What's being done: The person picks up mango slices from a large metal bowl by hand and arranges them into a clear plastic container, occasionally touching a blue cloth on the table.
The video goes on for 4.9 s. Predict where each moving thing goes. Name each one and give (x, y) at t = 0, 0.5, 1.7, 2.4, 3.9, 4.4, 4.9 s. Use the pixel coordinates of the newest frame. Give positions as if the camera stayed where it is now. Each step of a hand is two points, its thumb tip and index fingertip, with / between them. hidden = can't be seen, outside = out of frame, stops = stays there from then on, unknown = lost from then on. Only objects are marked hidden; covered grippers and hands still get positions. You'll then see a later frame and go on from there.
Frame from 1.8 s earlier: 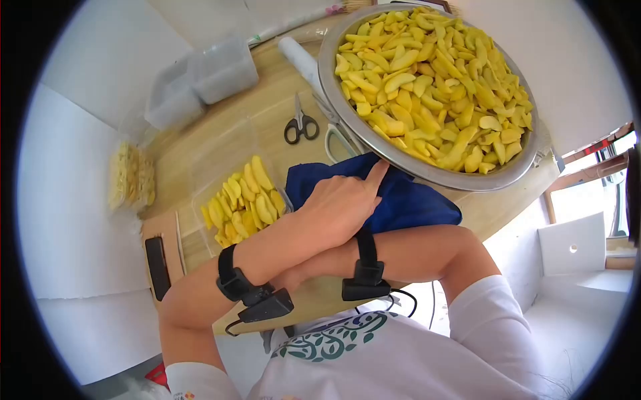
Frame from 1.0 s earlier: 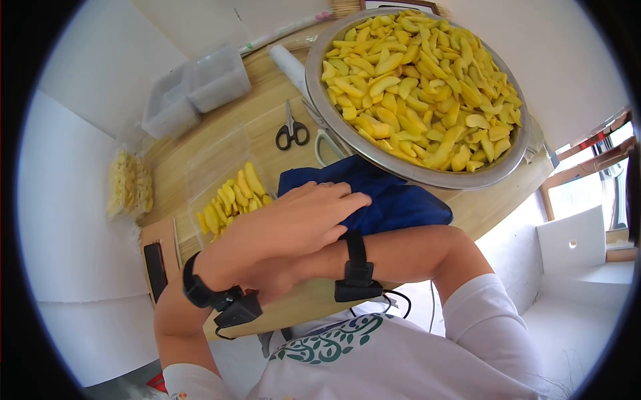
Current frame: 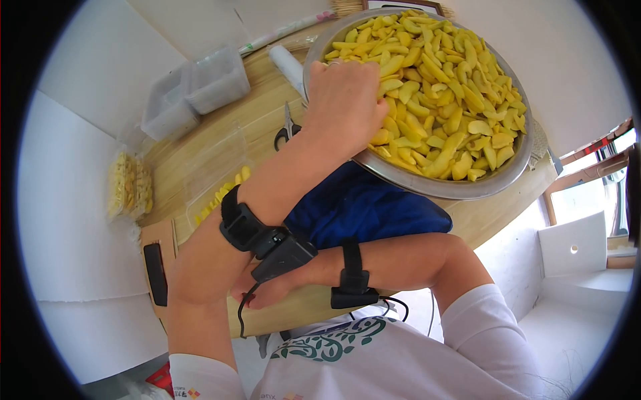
pale yellow mango slice: hidden hidden (181, 224) (190, 221) (196, 220) stops
left hand: (382, 101)/(373, 91) (381, 103)/(373, 94) (186, 240)/(183, 236) (198, 235)/(190, 232) (201, 231)/(196, 232) (199, 232)/(195, 238) (200, 231)/(197, 240)

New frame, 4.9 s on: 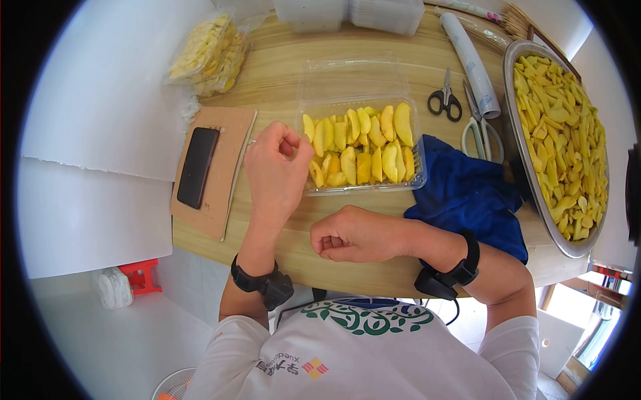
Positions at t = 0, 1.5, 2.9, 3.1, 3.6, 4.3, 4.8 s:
left hand: (304, 139)/(295, 148) (543, 120)/(546, 111) (540, 130)/(542, 117) (542, 134)/(543, 118) (541, 144)/(541, 128) (545, 143)/(545, 127) (547, 127)/(540, 117)

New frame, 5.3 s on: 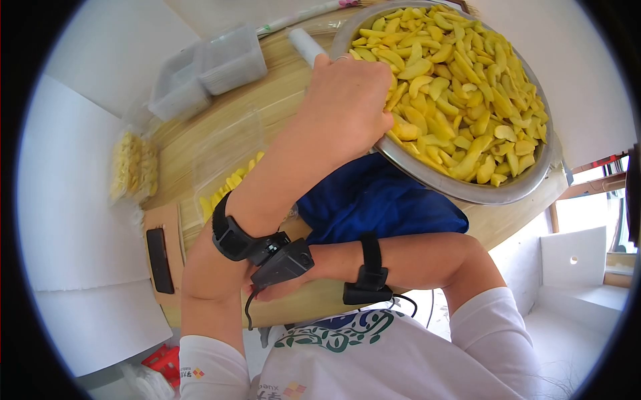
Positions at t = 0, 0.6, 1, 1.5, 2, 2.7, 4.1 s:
thin yellow mango slice: hidden (340, 82) (298, 120) (261, 159) (238, 187) hidden hidden
left hand: (381, 107)/(375, 91) (336, 95)/(329, 88) (231, 207)/(225, 206) (237, 217)/(230, 209) (241, 195)/(240, 182) (248, 185)/(243, 178) (397, 93)/(389, 82)

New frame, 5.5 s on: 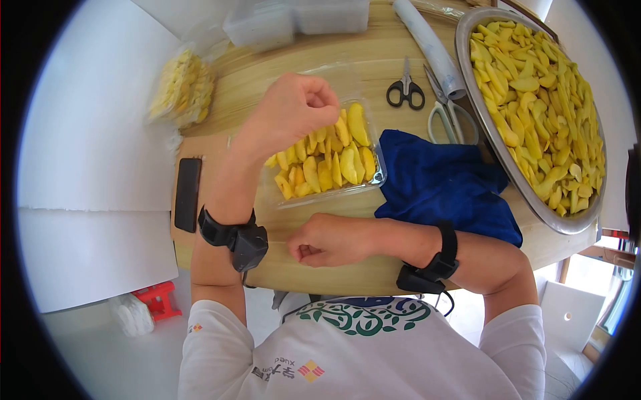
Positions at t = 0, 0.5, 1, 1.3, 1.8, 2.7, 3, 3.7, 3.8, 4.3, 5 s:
left hand: (335, 114)/(333, 114) (344, 106)/(340, 107) (344, 111)/(338, 111) (349, 156)/(347, 131) (351, 146)/(348, 122) (344, 139)/(337, 114) (364, 101)/(357, 81) (494, 85)/(493, 70) (497, 83)/(498, 69) (497, 83)/(506, 83) (340, 126)/(333, 110)

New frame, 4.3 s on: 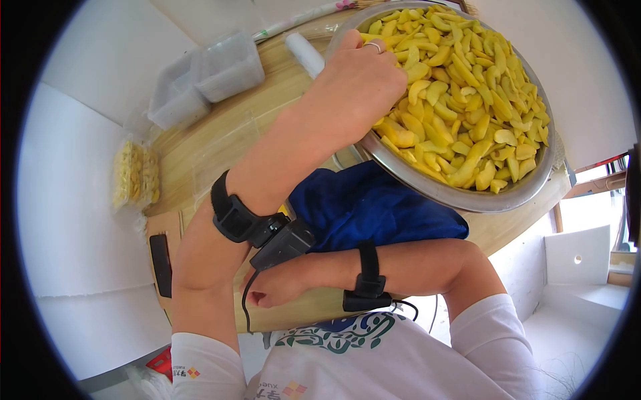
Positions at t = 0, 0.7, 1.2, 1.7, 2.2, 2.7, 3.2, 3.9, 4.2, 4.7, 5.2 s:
short yellow mango slice: hidden (235, 177) (240, 193) (244, 194) (240, 194) stops
left hand: (375, 91)/(385, 86) (240, 191)/(229, 181) (242, 191)/(233, 185) (248, 197)/(239, 188) (252, 200)/(239, 188) (244, 199)/(231, 187) (336, 233)/(347, 218) (344, 239)/(348, 234) (342, 245)/(350, 235) (299, 266)/(307, 247) (220, 249)/(217, 245)
right hand: (270, 305)/(268, 304) (266, 306)/(263, 303) (265, 305)/(263, 303) (264, 305)/(263, 302) (264, 305)/(264, 302) (266, 304)/(265, 304) (273, 315)/(269, 312) (324, 336)/(321, 329) (359, 294)/(347, 275) (483, 87)/(488, 79) (481, 86)/(486, 75)

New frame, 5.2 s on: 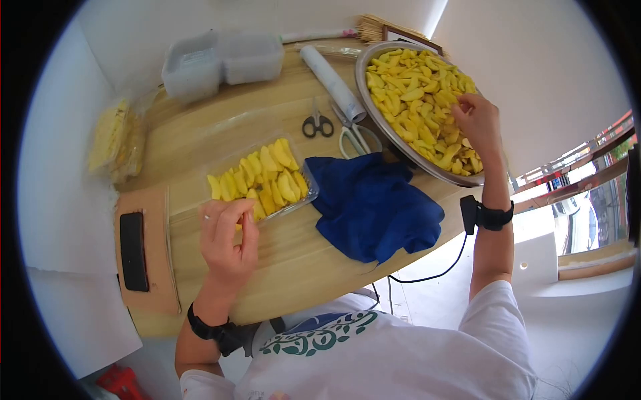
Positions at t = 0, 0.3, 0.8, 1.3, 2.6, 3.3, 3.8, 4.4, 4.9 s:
curved yellow mango slice: hidden (363, 132) (264, 148) (258, 162) (258, 162) (263, 160) stops
left hand: (248, 210)/(252, 201) (215, 198)/(212, 188) (215, 197)/(213, 189) (220, 199)/(218, 193) (223, 201)/(223, 195) (209, 191)/(206, 182) (206, 187)/(206, 181) (208, 190)/(208, 185) (211, 190)/(210, 186)
right hand: (460, 107)/(463, 101) (384, 143)/(384, 131) (281, 152)/(277, 139) (273, 161)/(262, 153) (277, 172)/(270, 160) (407, 103)/(403, 93) (418, 101)/(417, 89) (425, 107)/(426, 99) (426, 104)/(429, 97)

